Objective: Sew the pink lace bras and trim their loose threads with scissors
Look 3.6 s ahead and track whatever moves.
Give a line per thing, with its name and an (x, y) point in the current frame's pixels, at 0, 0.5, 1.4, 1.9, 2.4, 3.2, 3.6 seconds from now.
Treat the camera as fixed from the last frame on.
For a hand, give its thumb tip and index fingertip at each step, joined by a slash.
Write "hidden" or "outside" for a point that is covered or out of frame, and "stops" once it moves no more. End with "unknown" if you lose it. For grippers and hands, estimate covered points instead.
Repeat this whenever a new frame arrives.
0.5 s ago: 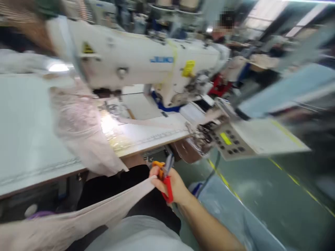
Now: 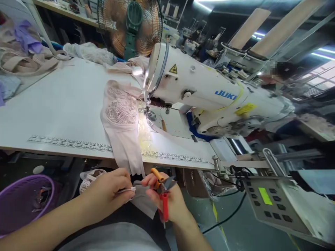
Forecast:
scissors with red and orange handles: (163, 190) (143, 183) (121, 193) (118, 191) (124, 185) (123, 188) hidden
pink lace bra: (128, 197) (115, 191) (90, 196) (85, 196) (87, 197) (88, 199) (88, 193)
left hand: (131, 189)/(125, 200) (124, 188)/(124, 190) (105, 179)/(101, 185) (100, 177)/(97, 181) (97, 179)/(92, 186) (96, 186)/(87, 194) (96, 178)/(89, 185)
right hand: (146, 191)/(149, 186) (128, 183)/(132, 182) (106, 212)/(125, 200) (103, 205)/(123, 197) (111, 192)/(127, 194) (111, 207)/(136, 191) unknown

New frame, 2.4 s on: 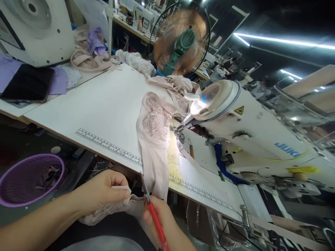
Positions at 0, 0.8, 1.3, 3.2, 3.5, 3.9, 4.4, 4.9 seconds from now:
scissors with red and orange handles: (151, 208) (152, 213) hidden (148, 207) (147, 211) (151, 208) (146, 217) (150, 211)
pink lace bra: (116, 208) (121, 214) (126, 209) (124, 209) (120, 220) (125, 230) (122, 225) (124, 230)
left hand: (132, 194)/(124, 198) (134, 204)/(121, 208) (135, 195)/(125, 199) (135, 194)/(135, 201) (130, 193)/(131, 196) (137, 202)/(137, 207) (129, 201)/(132, 207) (132, 200)/(131, 209)
right hand: (140, 213)/(151, 218) (141, 234)/(164, 221) unknown

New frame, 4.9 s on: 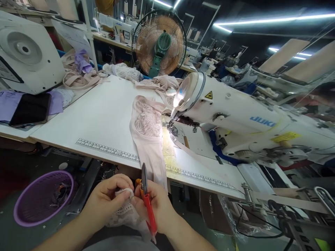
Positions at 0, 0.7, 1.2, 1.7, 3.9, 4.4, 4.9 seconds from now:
scissors with red and orange handles: (147, 197) (162, 204) (162, 204) (167, 203) (207, 232) (218, 197) (193, 152)
pink lace bra: (126, 215) (141, 211) (141, 211) (139, 208) (150, 214) (125, 174) (143, 142)
left hand: (131, 190)/(130, 197) (137, 196)/(135, 208) (139, 195)/(134, 206) (134, 191)/(131, 201) unknown
right hand: (124, 204)/(140, 201) (159, 214)/(176, 207) (160, 212)/(176, 207) (149, 220)/(159, 200) (190, 222)/(187, 216) (200, 184)/(200, 188) (188, 151)/(188, 155)

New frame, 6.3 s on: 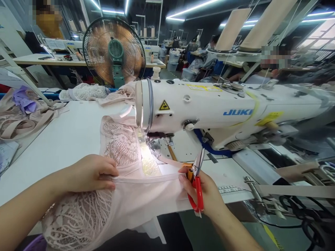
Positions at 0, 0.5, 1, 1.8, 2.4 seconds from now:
scissors with red and orange handles: (196, 179) (201, 198) (163, 192) (162, 208) (159, 216)
pink lace bra: (110, 208) (99, 224) (85, 212) (77, 212) (72, 223)
right hand: (180, 175)/(179, 175) (181, 194)/(183, 196) (153, 194)/(160, 196) (143, 210)/(154, 205) (154, 243)/(172, 219)

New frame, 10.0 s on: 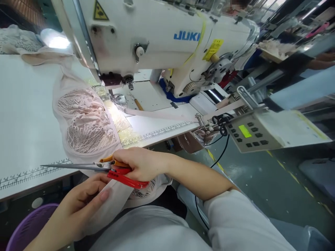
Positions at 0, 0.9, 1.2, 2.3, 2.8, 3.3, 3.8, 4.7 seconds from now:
scissors with red and orange handles: (109, 169) (87, 173) (84, 174) (132, 192) (129, 193) (135, 187) (140, 187) (106, 201)
pink lace bra: (119, 197) (118, 195) (116, 195) (112, 195) (110, 197) (111, 197) (112, 214) (92, 217)
left hand: (109, 189)/(106, 204) (104, 178)/(108, 176) (102, 178)/(107, 175) (101, 180)/(102, 188) (104, 182)/(103, 189) (104, 184)/(106, 191) (112, 205)/(119, 201) (93, 204)/(99, 213)
right hand: (116, 181)/(125, 171) (107, 176)/(114, 168) (104, 179)/(113, 170) (132, 216)/(143, 199) (128, 218)/(142, 201) (127, 204)/(142, 194) (134, 199)/(142, 196) (111, 206)/(119, 198)

